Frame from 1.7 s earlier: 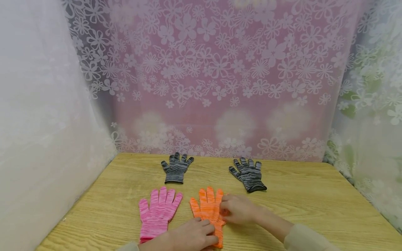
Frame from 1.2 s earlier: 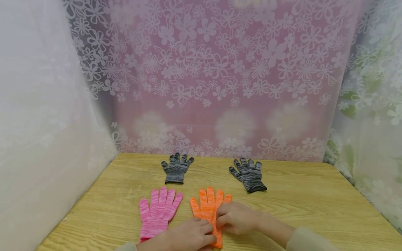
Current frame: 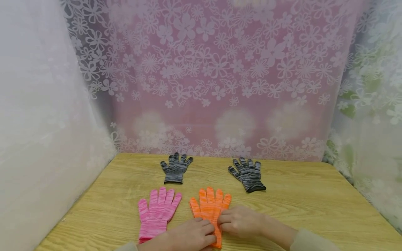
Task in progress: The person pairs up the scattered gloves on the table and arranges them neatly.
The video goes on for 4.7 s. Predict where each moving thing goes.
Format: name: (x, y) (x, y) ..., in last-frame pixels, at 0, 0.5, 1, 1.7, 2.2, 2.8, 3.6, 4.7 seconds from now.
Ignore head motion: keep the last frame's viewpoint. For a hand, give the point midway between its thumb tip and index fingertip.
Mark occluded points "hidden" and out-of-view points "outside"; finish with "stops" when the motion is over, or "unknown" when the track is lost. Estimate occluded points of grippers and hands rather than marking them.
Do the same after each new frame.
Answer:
right hand: (224, 230) (228, 199) (229, 195) (230, 197) (232, 203) (231, 205) (206, 203) (196, 208)

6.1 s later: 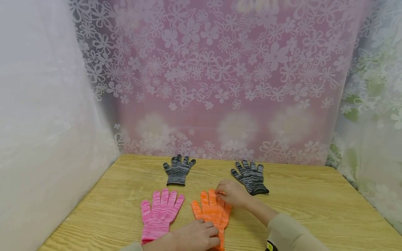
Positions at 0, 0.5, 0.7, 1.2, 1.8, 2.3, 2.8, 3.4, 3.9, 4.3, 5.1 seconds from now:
grey-black striped glove: (252, 178) (252, 178) (252, 178) (252, 178) (252, 178) (251, 179) (254, 181) (258, 184) (264, 185) (271, 192) (270, 212)
left hand: (222, 248) (221, 249) (221, 249) (221, 248) (222, 248) (222, 248) (222, 248) (222, 248) (222, 248) (221, 239) (183, 177)
right hand: (220, 195) (225, 197) (224, 196) (229, 188) (248, 178) (259, 185) (257, 187) (262, 183) (269, 179) (274, 186) (274, 206)

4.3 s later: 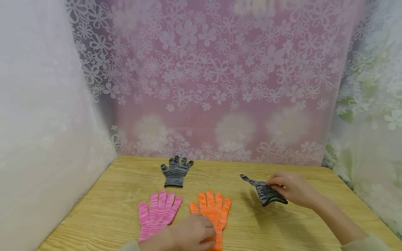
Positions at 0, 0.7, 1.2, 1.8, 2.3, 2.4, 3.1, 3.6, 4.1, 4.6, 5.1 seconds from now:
grey-black striped glove: (268, 192) (268, 212) (270, 213) (270, 213) (265, 219) (265, 221) (263, 228) (263, 228) (261, 226) (261, 233) (260, 248)
grey-black striped glove: (176, 173) (176, 173) (178, 172) (178, 174) (181, 164) (184, 162) (204, 160) (219, 167) (248, 175) (271, 215) (272, 221)
left hand: (219, 240) (181, 178) (181, 176) (178, 182) (182, 162) (185, 157) (204, 157) (220, 163) (244, 178) (265, 208) (271, 227)
right hand: (272, 187) (272, 207) (275, 207) (275, 207) (273, 216) (272, 221) (266, 240) outside outside outside outside

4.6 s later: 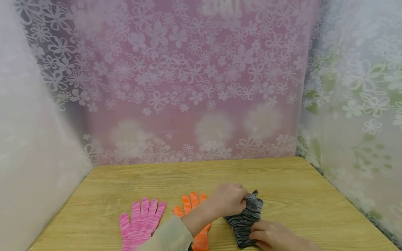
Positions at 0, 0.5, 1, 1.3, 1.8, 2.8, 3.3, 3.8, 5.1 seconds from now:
grey-black striped glove: (244, 224) (243, 239) (243, 239) hidden hidden hidden hidden hidden hidden
grey-black striped glove: (250, 207) (251, 212) (248, 214) stops
left hand: (245, 201) (252, 218) (253, 230) (253, 233) (250, 235) (232, 213) (233, 210) (234, 215) (257, 248)
right hand: (254, 242) outside outside (265, 247) (260, 243) (256, 244) (256, 243) (255, 240) (260, 201)

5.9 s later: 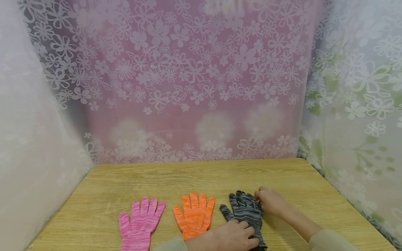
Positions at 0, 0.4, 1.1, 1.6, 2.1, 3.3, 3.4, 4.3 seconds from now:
right hand: (262, 200) (262, 201) (262, 211) (260, 213) (263, 216) (264, 201) (263, 200) (259, 202)

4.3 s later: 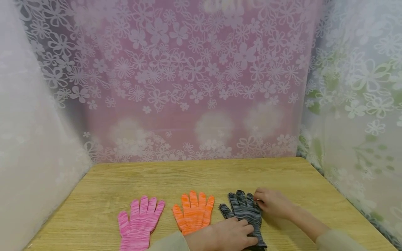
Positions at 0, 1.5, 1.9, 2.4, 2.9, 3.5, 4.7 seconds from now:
right hand: (258, 201) (254, 194) (254, 203) (249, 198) (242, 193) (242, 191) (247, 201)

